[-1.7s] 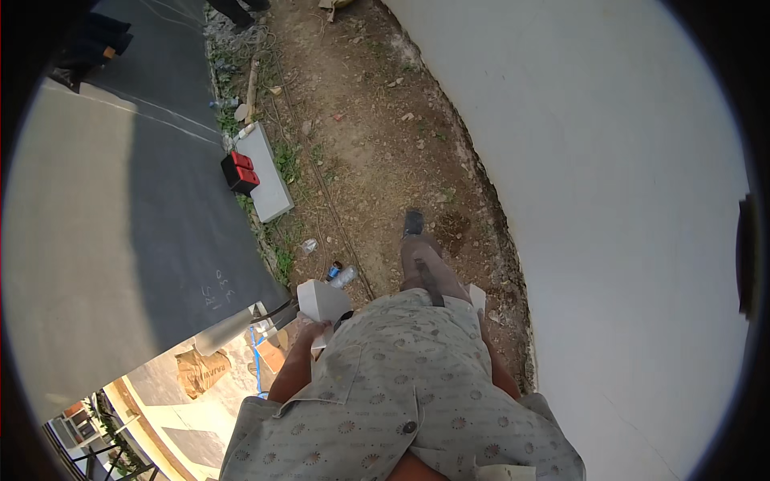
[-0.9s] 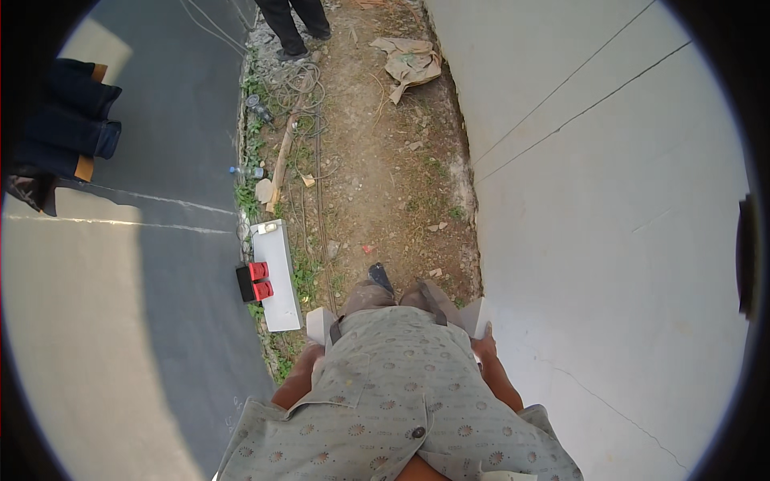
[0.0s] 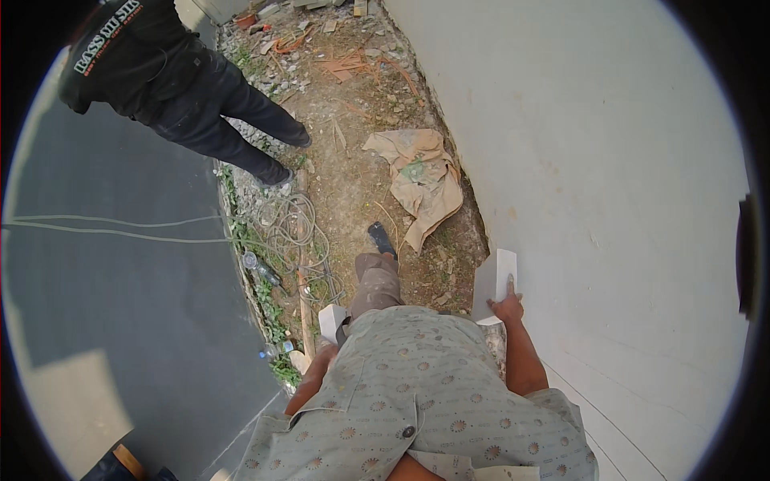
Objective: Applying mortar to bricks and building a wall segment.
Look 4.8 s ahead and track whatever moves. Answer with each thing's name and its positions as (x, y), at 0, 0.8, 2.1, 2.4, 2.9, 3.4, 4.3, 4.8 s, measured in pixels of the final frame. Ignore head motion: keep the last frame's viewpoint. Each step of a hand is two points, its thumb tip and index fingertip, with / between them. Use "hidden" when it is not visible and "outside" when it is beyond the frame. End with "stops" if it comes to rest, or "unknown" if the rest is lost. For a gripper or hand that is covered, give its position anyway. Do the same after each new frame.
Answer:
short white concrete block: (494, 284) (434, 162) (369, 15) outside outside outside stops
short white concrete block: (333, 323) (285, 167) (264, 48) (257, 42) (238, 27) (222, 13) outside outside
left hand: (338, 351)/(334, 351) (290, 186)/(284, 192) (270, 54)/(257, 64) (264, 51)/(251, 62) (244, 30)/(235, 36) (223, 15)/(211, 22) outside outside
right hand: (487, 304)/(513, 275) (416, 181)/(437, 172) (359, 21)/(374, 19) outside outside outside outside outside

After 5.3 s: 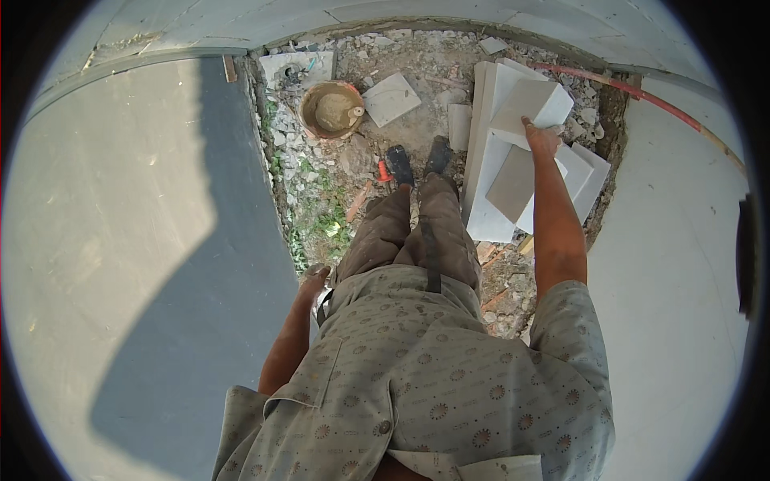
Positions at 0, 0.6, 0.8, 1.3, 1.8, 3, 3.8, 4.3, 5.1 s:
green tape measure with yellow blade: hidden hidden hidden hidden (524, 177) (545, 216) (462, 281) (468, 257) (657, 207)
left hand: (329, 266)/(322, 267) (326, 167)/(329, 165) (337, 166)/(340, 164) (473, 164)/(464, 153) (532, 180)/(512, 155) (541, 184)/(513, 148) (454, 281)/(448, 276) (358, 229)/(348, 229) unknown
right hand: (524, 118)/(551, 129) (489, 277)/(487, 277) (456, 307)/(454, 306) (486, 295)/(483, 295) (522, 179)/(523, 178) (547, 213)/(551, 206) (454, 290)/(458, 268) (462, 234)/(464, 227) (611, 89)/(603, 79)

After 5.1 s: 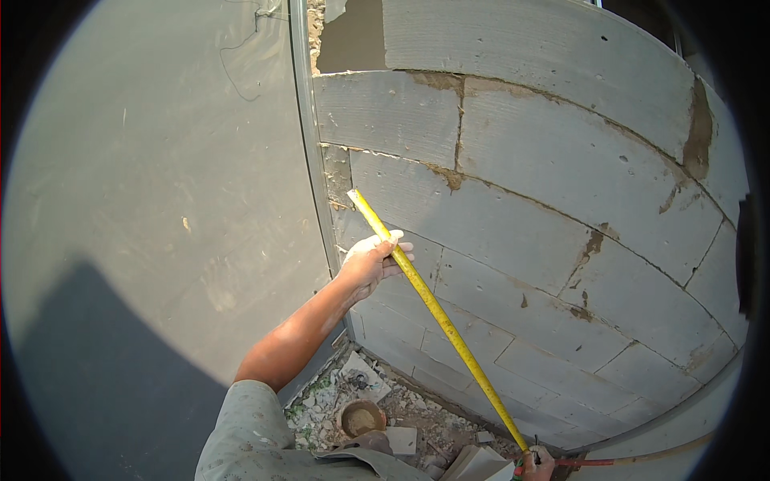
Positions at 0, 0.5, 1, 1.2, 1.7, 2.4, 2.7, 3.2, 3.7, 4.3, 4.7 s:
green tape measure with yellow blade: (525, 470) (690, 246) (658, 56) (653, 60) (658, 63) (641, 49) (640, 49) (552, 319) (397, 480) outside (390, 476)
left hand: (392, 236)/(402, 236) (399, 36)/(408, 40) (380, 10)/(389, 8) (372, 18)/(382, 15) (351, 14)/(355, 14) (364, 8)/(367, 11) (365, 6)/(368, 9) (401, 90)/(407, 91) (448, 363)/(446, 368) outside (407, 467)/(404, 477)
right hand: (532, 452)/(532, 449) (700, 225)/(700, 232) (649, 37)/(659, 48) (651, 45)/(661, 55) (657, 48)/(666, 59) (639, 32)/(651, 41) (641, 34)/(652, 42) (564, 318)/(564, 329) (396, 465)/(392, 464) outside outside

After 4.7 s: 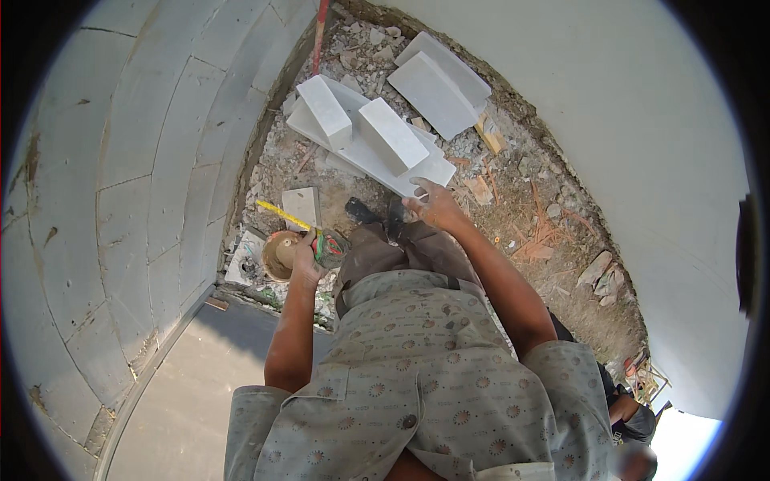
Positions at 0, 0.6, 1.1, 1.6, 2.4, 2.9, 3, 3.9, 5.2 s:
short white concrete block: (392, 136) (385, 133) (487, 140) (522, 139) (522, 139) hidden hidden hidden hidden
short white concrete block: (324, 111) (324, 111) (324, 111) (324, 111) (428, 112) (514, 134) stops
long white concrete block: (432, 95) (432, 95) (432, 95) (432, 95) (432, 95) (432, 95) (432, 95) (429, 91) (368, 142)
green tape measure with yellow blade: (328, 248) (342, 266) (417, 251) (414, 264) (393, 294) (411, 254) (416, 255) (429, 270) (378, 244)
left hand: (313, 229)/(327, 229) (324, 252)/(336, 249) (397, 234)/(411, 233) (391, 252)/(404, 249) (371, 285)/(385, 278) (389, 239)/(401, 238) (394, 240)/(406, 240) (407, 260)/(416, 256) (378, 220)/(383, 229)
right hand: (402, 205)/(410, 184) (380, 162)/(403, 123) (498, 156)/(512, 127) (475, 114)/(479, 95) (437, 133)/(445, 94) (514, 140)/(519, 119) (492, 129)/(499, 110) (460, 105)/(463, 85) (387, 151)/(369, 144)

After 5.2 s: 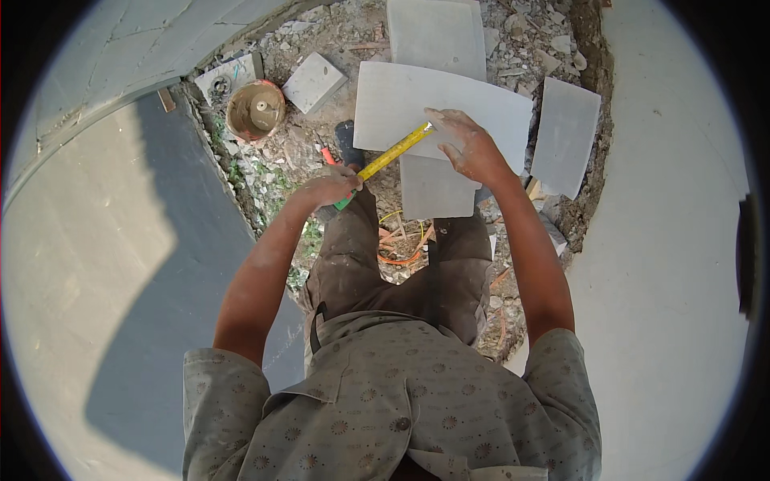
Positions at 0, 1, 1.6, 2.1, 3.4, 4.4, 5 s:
green tape measure with yellow blade: (337, 200) (329, 91) (331, 83) (340, 83) (332, 218) (395, 268) (485, 194)
left hand: (361, 181)/(357, 190) (352, 87)/(344, 88) (352, 81)/(345, 79) (361, 81)/(356, 78) (347, 217)/(349, 216) (395, 244)/(412, 239) (379, 234)/(362, 209)
right hand: (448, 137)/(441, 112) (506, 111)/(508, 108) (491, 104)/(492, 101) (493, 107)/(497, 104) (478, 216)/(478, 209) (412, 278)/(408, 246) (477, 200)/(495, 172)

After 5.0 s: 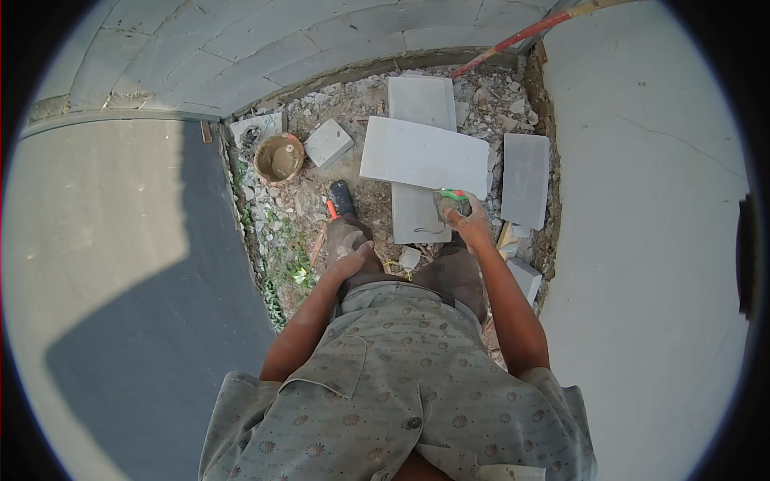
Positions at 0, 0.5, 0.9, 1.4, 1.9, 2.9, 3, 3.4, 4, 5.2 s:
green tape measure with yellow blade: (452, 206) (442, 115) (429, 116) stops
mortar-covered trowel: (284, 155) (284, 155) (284, 155) (286, 165) (310, 183) (303, 180) (300, 165) (339, 180) (458, 171) (461, 130)
left hand: (373, 246)/(360, 232) (342, 243)/(325, 231) (330, 239)/(316, 233) (323, 240)/(311, 237) (328, 239)/(315, 236) (329, 249)/(315, 244) (333, 248)/(319, 241) (336, 244)/(323, 238) (433, 156)/(421, 133) (435, 161)/(423, 136)
right hand: (447, 211)/(459, 194) (449, 115)/(457, 116) (344, 120)/(357, 112) (304, 172)/(306, 171) (333, 198)/(340, 189) (323, 212)/(326, 206) (318, 195)/(321, 198) (359, 218)/(369, 211) (457, 206)/(465, 203) (464, 163)/(471, 159)

